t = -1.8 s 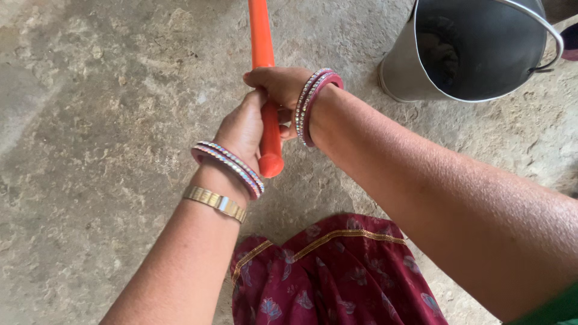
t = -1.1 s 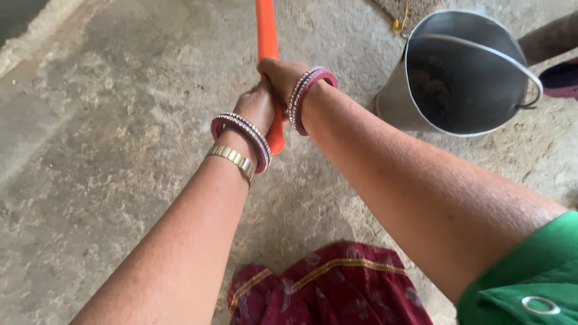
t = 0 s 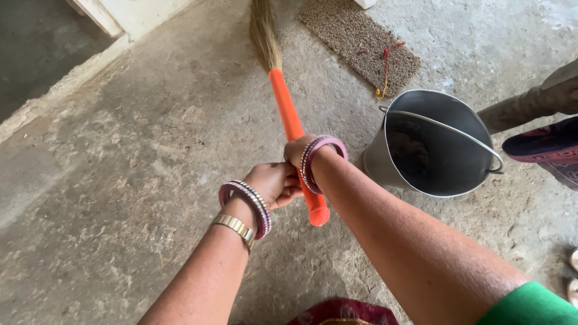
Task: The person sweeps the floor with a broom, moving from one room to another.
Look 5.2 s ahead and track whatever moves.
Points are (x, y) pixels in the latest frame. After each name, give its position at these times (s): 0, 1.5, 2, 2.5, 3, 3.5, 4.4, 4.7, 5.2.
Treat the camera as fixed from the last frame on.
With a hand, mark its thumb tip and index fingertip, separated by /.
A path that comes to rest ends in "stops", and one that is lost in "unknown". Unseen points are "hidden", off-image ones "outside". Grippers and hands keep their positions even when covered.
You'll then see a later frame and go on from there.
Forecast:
grass broom with orange handle: (284, 97) (297, 102) (295, 66) (280, 87) (295, 83) (277, 94) (274, 112) (235, 155) (302, 125)
left hand: (289, 165)/(297, 172) (277, 154)/(278, 154) (247, 112)/(250, 127) (208, 89)/(221, 96) (215, 146)/(222, 143) (202, 160)/(212, 155) (191, 162)/(206, 157) (193, 166)/(208, 161) (207, 166)/(221, 160)
right hand: (291, 153)/(294, 156) (298, 152)/(309, 151) (304, 135)/(315, 130) (300, 150)/(311, 142) (310, 139)/(320, 134) (308, 167)/(315, 148) (296, 180)/(306, 162) (285, 213)/(286, 189) (310, 208)/(322, 191)

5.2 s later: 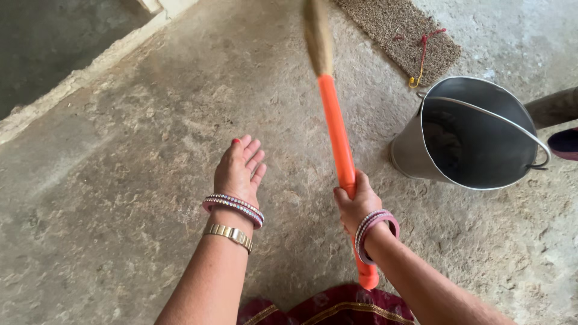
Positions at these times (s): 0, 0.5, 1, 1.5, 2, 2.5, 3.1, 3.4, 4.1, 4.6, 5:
grass broom with orange handle: (331, 107) (283, 125) (318, 169) (333, 183) (278, 209) (350, 190) (334, 149) (288, 181) (263, 191) (307, 151) (246, 161)
left hand: (238, 140)/(249, 137) (240, 149)/(252, 143) (233, 181)/(246, 173) (236, 202)/(246, 192) (247, 227)/(254, 212) (242, 232)/(251, 217) (258, 226)/(264, 213) (252, 224)/(257, 211) (231, 221)/(235, 213) (227, 226)/(239, 214) (236, 231)/(247, 222)
right hand: (334, 190)/(346, 174) (320, 211)/(327, 186) (330, 253)/(341, 237) (331, 280)/(345, 256) (313, 299)/(323, 267) (348, 260)/(360, 251) (328, 216)/(336, 209) (294, 245)/(304, 234) (269, 263)/(282, 246) (306, 220)/(315, 205) (273, 241)/(287, 221)

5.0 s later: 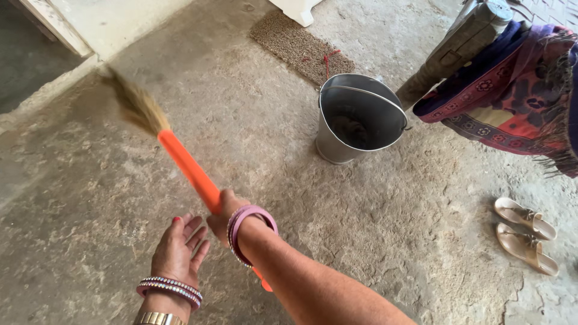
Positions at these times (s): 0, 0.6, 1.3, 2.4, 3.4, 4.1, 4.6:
grass broom with orange handle: (180, 153) (219, 152) (245, 95) (201, 100) (211, 46) (207, 68) (198, 92)
left hand: (179, 218)/(191, 215) (193, 200)/(204, 197) (202, 159)/(214, 157) (201, 134)/(207, 138) (144, 117)/(156, 121) (153, 112)/(163, 117) (157, 119)/(163, 123)
right hand: (214, 221)/(227, 205) (240, 212)/(249, 199) (264, 138)/(270, 136) (243, 145)/(243, 133) (247, 99)/(251, 91) (255, 111)/(250, 98) (239, 134)/(239, 125)

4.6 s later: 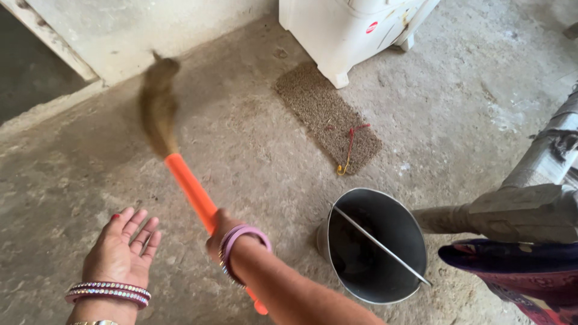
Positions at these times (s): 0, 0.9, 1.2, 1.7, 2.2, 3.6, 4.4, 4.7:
grass broom with orange handle: (185, 178) (112, 238) (118, 225) (22, 305) (88, 303) outside outside outside
left hand: (122, 215)/(134, 210) (106, 256)/(118, 246) (70, 288)/(84, 273) outside/(44, 324) outside outside outside outside
right hand: (220, 241)/(225, 221) (169, 301)/(172, 268) (153, 299)/(163, 271) outside outside outside outside outside

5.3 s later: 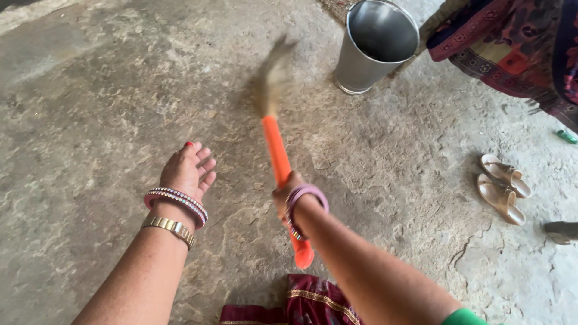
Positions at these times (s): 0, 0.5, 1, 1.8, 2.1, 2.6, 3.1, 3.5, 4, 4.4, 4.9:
grass broom with orange handle: (274, 137) (263, 123) (224, 160) (172, 138) (202, 84) (163, 95) (226, 46) (177, 36) (202, 35) outside (144, 15)
left hand: (195, 146)/(200, 145) (206, 147)/(211, 146) (188, 137)/(196, 139) (141, 139)/(152, 139) (118, 130)/(131, 131) (124, 113)/(134, 118) (127, 68)/(137, 76) (136, 56)/(147, 66) (134, 49)/(145, 58) (116, 29)/(128, 41) (105, 22)/(121, 34)
right hand: (278, 198)/(284, 187) (279, 192)/(289, 183) (257, 225)/(262, 206) (215, 195)/(222, 179) (217, 148)/(229, 142) (212, 146)/(216, 135) (244, 92)/(250, 89) (225, 89)/(222, 76) (223, 74)/(229, 83) (211, 51)/(215, 45) (188, 53)/(186, 48)

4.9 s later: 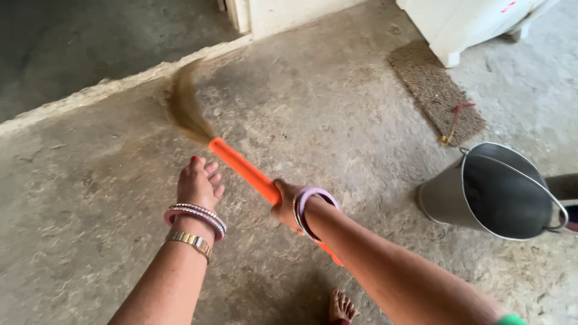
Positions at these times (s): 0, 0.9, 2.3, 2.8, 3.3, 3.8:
grass broom with orange handle: (235, 160) (246, 122) (188, 87) (200, 72) (226, 49) (185, 28)
left hand: (193, 156)/(204, 156) (186, 133)/(194, 134) (161, 108)/(173, 113) (164, 107)/(178, 112) (140, 91)/(156, 97) (149, 82)/(163, 89)
right hand: (275, 213)/(271, 193) (301, 184)/(296, 162) (244, 154)/(242, 131) (227, 119)/(230, 112) (232, 102)/(242, 98) (220, 85)/(223, 74)

